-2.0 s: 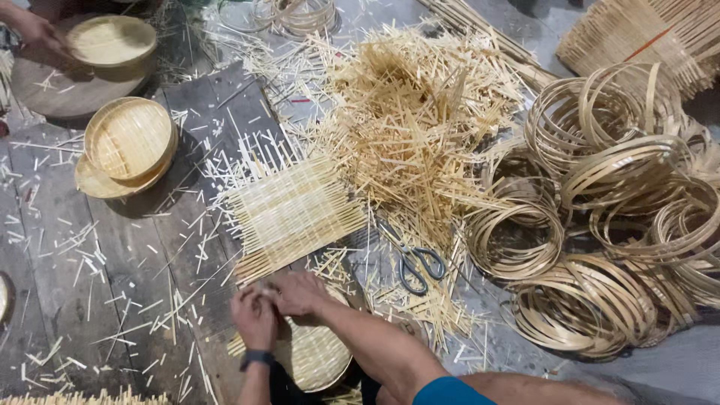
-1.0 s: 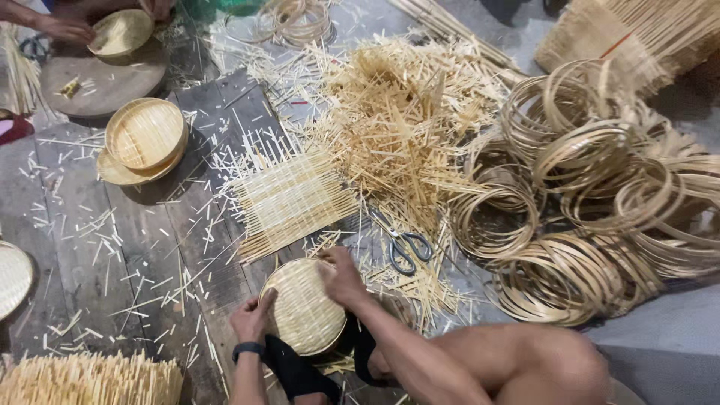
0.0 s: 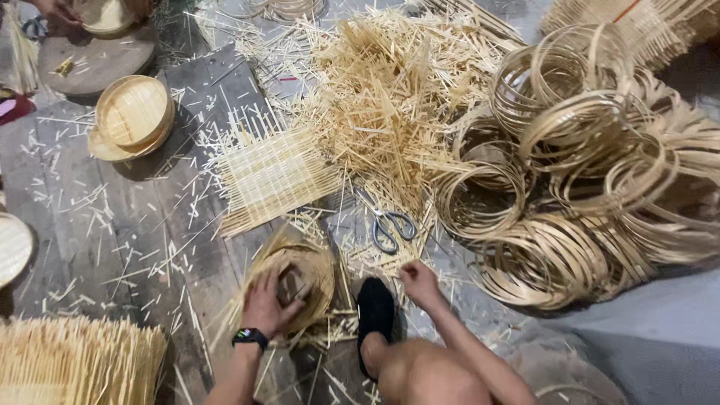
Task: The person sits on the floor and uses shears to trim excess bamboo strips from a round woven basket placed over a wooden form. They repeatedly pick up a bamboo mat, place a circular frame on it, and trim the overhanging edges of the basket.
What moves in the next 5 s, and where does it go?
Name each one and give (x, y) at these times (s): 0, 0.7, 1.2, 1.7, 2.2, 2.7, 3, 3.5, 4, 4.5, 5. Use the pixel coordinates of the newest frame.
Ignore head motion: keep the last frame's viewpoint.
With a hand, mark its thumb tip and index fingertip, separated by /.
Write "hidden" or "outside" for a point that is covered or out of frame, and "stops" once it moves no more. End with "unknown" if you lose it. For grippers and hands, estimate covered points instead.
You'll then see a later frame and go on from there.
round woven bamboo basket: (287, 287) (287, 272) (286, 272) (289, 272) (291, 276) (295, 283) (296, 283) (296, 283) (302, 283) (299, 285) (290, 280)
round wooden form with handle: (291, 285) (290, 270) (289, 270) (292, 270) (293, 275) (298, 283) (298, 283) (299, 282) (305, 281) (301, 284) (293, 279)
metal shears: (381, 216) (384, 236) (382, 269) (348, 253) (336, 251) (338, 251) (335, 250) (339, 249) (345, 250) (340, 253) (339, 249)
left hand: (298, 304)/(276, 265) (306, 292)/(275, 251) (310, 282)/(278, 246) (308, 288)/(286, 243) (306, 295)/(293, 247) (301, 301)/(297, 254) (314, 293)/(277, 266) (306, 302)/(283, 259) (325, 285)/(300, 261) (319, 302)/(309, 266) (318, 293)/(296, 258)
right hand: (403, 269)/(406, 264) (396, 259)/(399, 237) (383, 284)/(390, 268) (359, 271)/(365, 251) (353, 266)/(358, 246) (351, 259)/(356, 244) (350, 260)/(356, 242) (355, 265)/(363, 244) (358, 249)/(362, 242) (360, 256)/(363, 252) (358, 255)/(360, 246)

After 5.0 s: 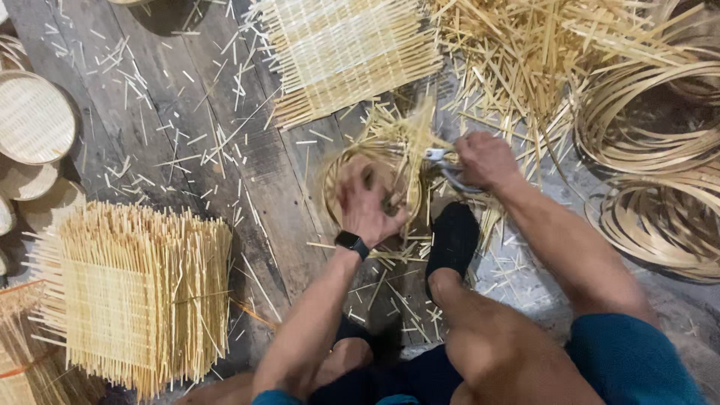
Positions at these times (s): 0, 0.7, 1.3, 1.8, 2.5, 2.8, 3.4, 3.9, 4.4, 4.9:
round woven bamboo basket: (372, 189) (370, 189) (369, 191) (365, 193) (367, 193) (370, 192) (378, 204) (380, 203) (376, 209) (377, 216)
round wooden form with handle: (376, 189) (373, 190) (372, 191) (369, 194) (370, 194) (373, 192) (382, 204) (384, 203) (373, 213) (377, 221)
metal shears: (439, 156) (424, 152) (425, 156) (438, 161) (505, 136) (513, 159) (431, 172) (427, 162) (499, 133) (509, 135)
left hand: (403, 210)/(384, 164) (395, 217)/(390, 165) (397, 185)/(353, 169) (394, 212)/(377, 174) (381, 201)/(378, 165) (393, 204)/(343, 165) (397, 232)/(374, 162) (387, 237)/(383, 171) (370, 169)/(361, 152) (387, 172)/(381, 166)
right hand: (459, 164)/(463, 152) (441, 164)/(461, 144) (443, 165)/(455, 150) (455, 167)/(464, 150) (494, 137)/(520, 135) (506, 169)/(528, 180) (448, 187)/(467, 166) (441, 169)/(460, 156) (484, 162)/(507, 146) (410, 191)/(415, 192)

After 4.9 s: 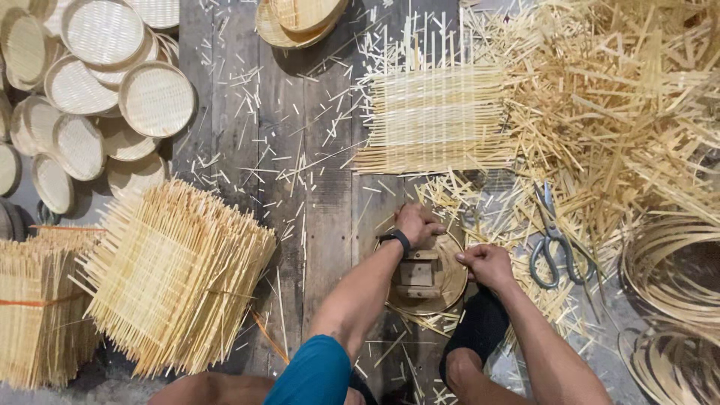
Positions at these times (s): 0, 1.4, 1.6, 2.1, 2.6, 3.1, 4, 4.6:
round woven bamboo basket: (421, 268) (435, 244) (435, 237) (437, 233) (450, 232) (383, 227) outside outside
round wooden form with handle: (420, 272) (431, 243) (429, 235) (432, 228) (454, 232) (454, 260) (445, 292) (455, 261)
square woven bamboo mat: (434, 117) (434, 117) (434, 117) (434, 117) (434, 117) (434, 117) (453, 94) (485, 99)
left hand: (444, 230)/(440, 224) (396, 258)/(398, 261) (400, 260)/(405, 260) (398, 252)/(396, 252) (418, 231)/(414, 211) (337, 200)/(348, 210) (414, 152)/(402, 113) (409, 165)/(420, 138)
right hand: (459, 256)/(463, 259) (469, 260)/(466, 264) (466, 258)/(463, 258) (460, 250)/(477, 245) (436, 252)/(487, 209) (482, 268)/(473, 232) (481, 295)/(462, 270) (494, 248)/(474, 248)

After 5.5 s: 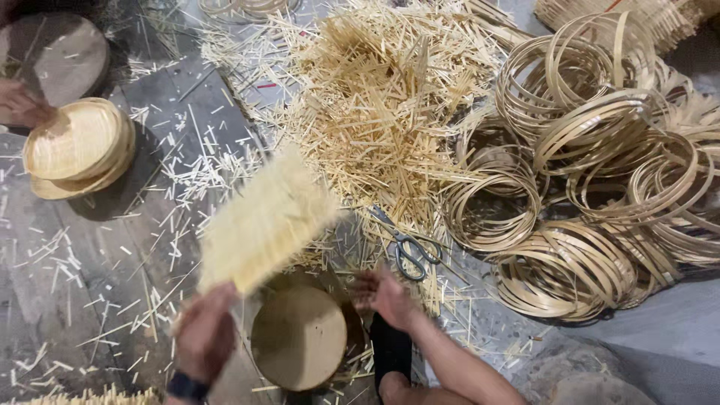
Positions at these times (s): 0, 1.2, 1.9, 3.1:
square woven bamboo mat: (267, 223) (303, 348) (311, 354) (320, 363)
left hand: (225, 310)/(233, 292) (267, 359)/(260, 363) (268, 365)/(252, 369) (268, 357)/(228, 363)
right hand: (378, 267)/(354, 278) (343, 304)/(353, 292) (433, 239)/(442, 236) (504, 261)/(504, 246)

